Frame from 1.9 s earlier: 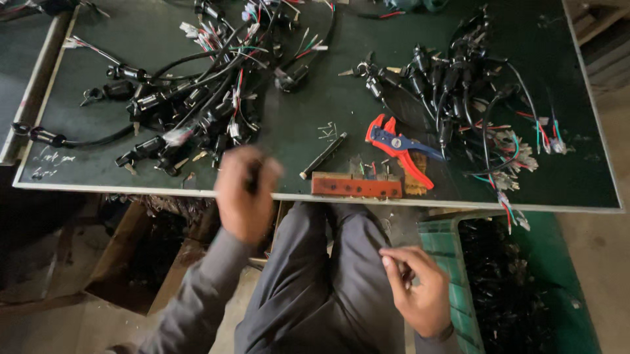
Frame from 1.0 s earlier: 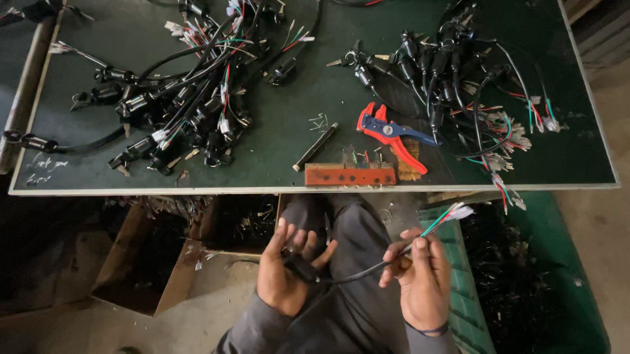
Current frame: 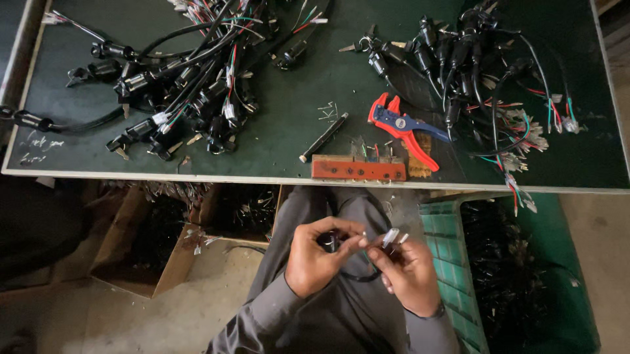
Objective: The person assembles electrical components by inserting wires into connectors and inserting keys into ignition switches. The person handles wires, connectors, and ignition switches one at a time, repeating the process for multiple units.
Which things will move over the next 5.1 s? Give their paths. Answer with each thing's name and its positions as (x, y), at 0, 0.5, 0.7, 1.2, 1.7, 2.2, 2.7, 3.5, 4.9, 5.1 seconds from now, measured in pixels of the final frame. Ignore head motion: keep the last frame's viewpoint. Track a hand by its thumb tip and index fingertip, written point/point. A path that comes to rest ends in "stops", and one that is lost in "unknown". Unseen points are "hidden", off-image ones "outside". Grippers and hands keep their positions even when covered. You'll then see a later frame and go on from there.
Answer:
black ignition switch with cable and keys: (331, 241) (335, 239) (337, 234) (337, 222) (336, 203) (335, 199) stops
left hand: (362, 240)/(360, 230) (369, 241)/(366, 238) (368, 235)/(366, 233) (364, 218)/(367, 213) (357, 194)/(359, 193) (355, 185)/(360, 191) (358, 187)/(362, 194) (359, 190)/(363, 196) (357, 182)/(357, 187) (354, 185)/(351, 188)
right hand: (373, 251)/(371, 249) (368, 248)/(366, 246) (371, 242)/(369, 242) (374, 215)/(371, 217) (369, 187)/(374, 195) (376, 184)/(381, 179) (377, 193)/(381, 195) (362, 176)/(373, 175) (362, 193)/(354, 194) (369, 190)/(365, 187)

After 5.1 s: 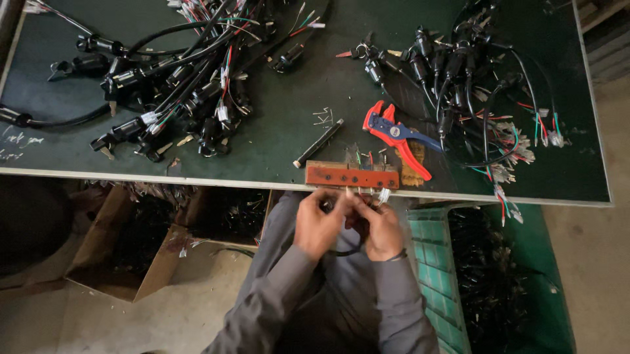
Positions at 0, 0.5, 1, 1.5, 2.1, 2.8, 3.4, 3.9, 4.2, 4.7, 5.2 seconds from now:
black ignition switch with cable and keys: (327, 206) (349, 258) (345, 257) (346, 258) (348, 266) (342, 261) (411, 280) (461, 86) stops
black ignition switch with cable and keys: (289, 57) (289, 57) (289, 57) (289, 57) (289, 57) (289, 57) (289, 57) (291, 50) (306, 85) (302, 255) (326, 242)
left hand: (348, 196)/(344, 198) (360, 274)/(365, 247) (351, 276)/(359, 256) (354, 276)/(358, 263) (357, 279)/(365, 264) (352, 271)/(362, 256) (352, 297)/(354, 257) (301, 74)/(303, 49) (316, 80)/(309, 71) (324, 274)/(322, 246) (360, 244)/(357, 240)
right hand: (361, 200)/(357, 197) (376, 216)/(373, 225) (367, 276)/(370, 266) (370, 277)/(368, 256) (397, 255)/(395, 256) (377, 272)/(379, 267) (424, 227)/(424, 228) (443, 196)/(435, 193) (401, 232)/(395, 229) (415, 250)/(392, 249) (374, 256)/(372, 244)

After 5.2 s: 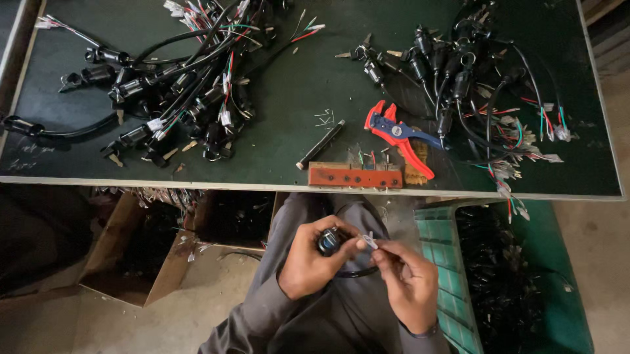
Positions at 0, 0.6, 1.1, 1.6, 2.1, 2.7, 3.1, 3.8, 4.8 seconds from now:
black ignition switch with cable and keys: (330, 241) (332, 239) (332, 225) (326, 204) (328, 201) (335, 204) (337, 205) (337, 199) (335, 204)
left hand: (364, 242)/(361, 238) (362, 241)/(360, 236) (363, 229)/(360, 226) (351, 202)/(352, 205) (349, 197)/(349, 199) (360, 200)/(359, 206) (360, 200)/(358, 207) (360, 199)/(359, 203) (358, 198)/(355, 202)
right hand: (378, 254)/(376, 243) (372, 249)/(371, 242) (367, 232)/(366, 228) (371, 205)/(376, 211) (368, 198)/(371, 203) (378, 201)/(382, 203) (377, 199)/(381, 200) (384, 193)/(386, 200) (370, 206)/(367, 202)

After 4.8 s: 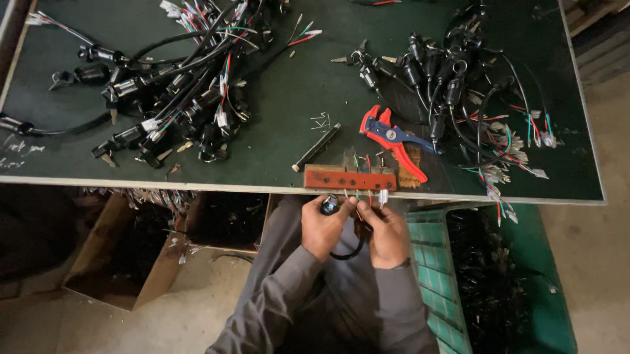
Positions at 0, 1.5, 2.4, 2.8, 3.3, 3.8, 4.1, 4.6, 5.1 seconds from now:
black ignition switch with cable and keys: (330, 206) (359, 263) (358, 260) (370, 262) (382, 160) (396, 40) stops
black ignition switch with cable and keys: (123, 88) (123, 88) (123, 88) (123, 88) (123, 88) (125, 80) (116, 85) (348, 321) (318, 251)
left hand: (352, 200)/(349, 203) (358, 278)/(368, 259) (358, 269)/(370, 250) (369, 275)/(380, 250) (363, 290)/(364, 256) (152, 92)/(155, 72) (132, 76)/(127, 77) (361, 350)/(382, 329) (339, 267)/(334, 238)
right hand: (364, 207)/(360, 203) (376, 280)/(380, 255) (401, 272)/(402, 261) (392, 266)/(395, 268) (376, 280)/(376, 279) (401, 240)/(398, 236) (377, 334)/(378, 327) (440, 321)/(416, 304) (374, 264)/(358, 277)

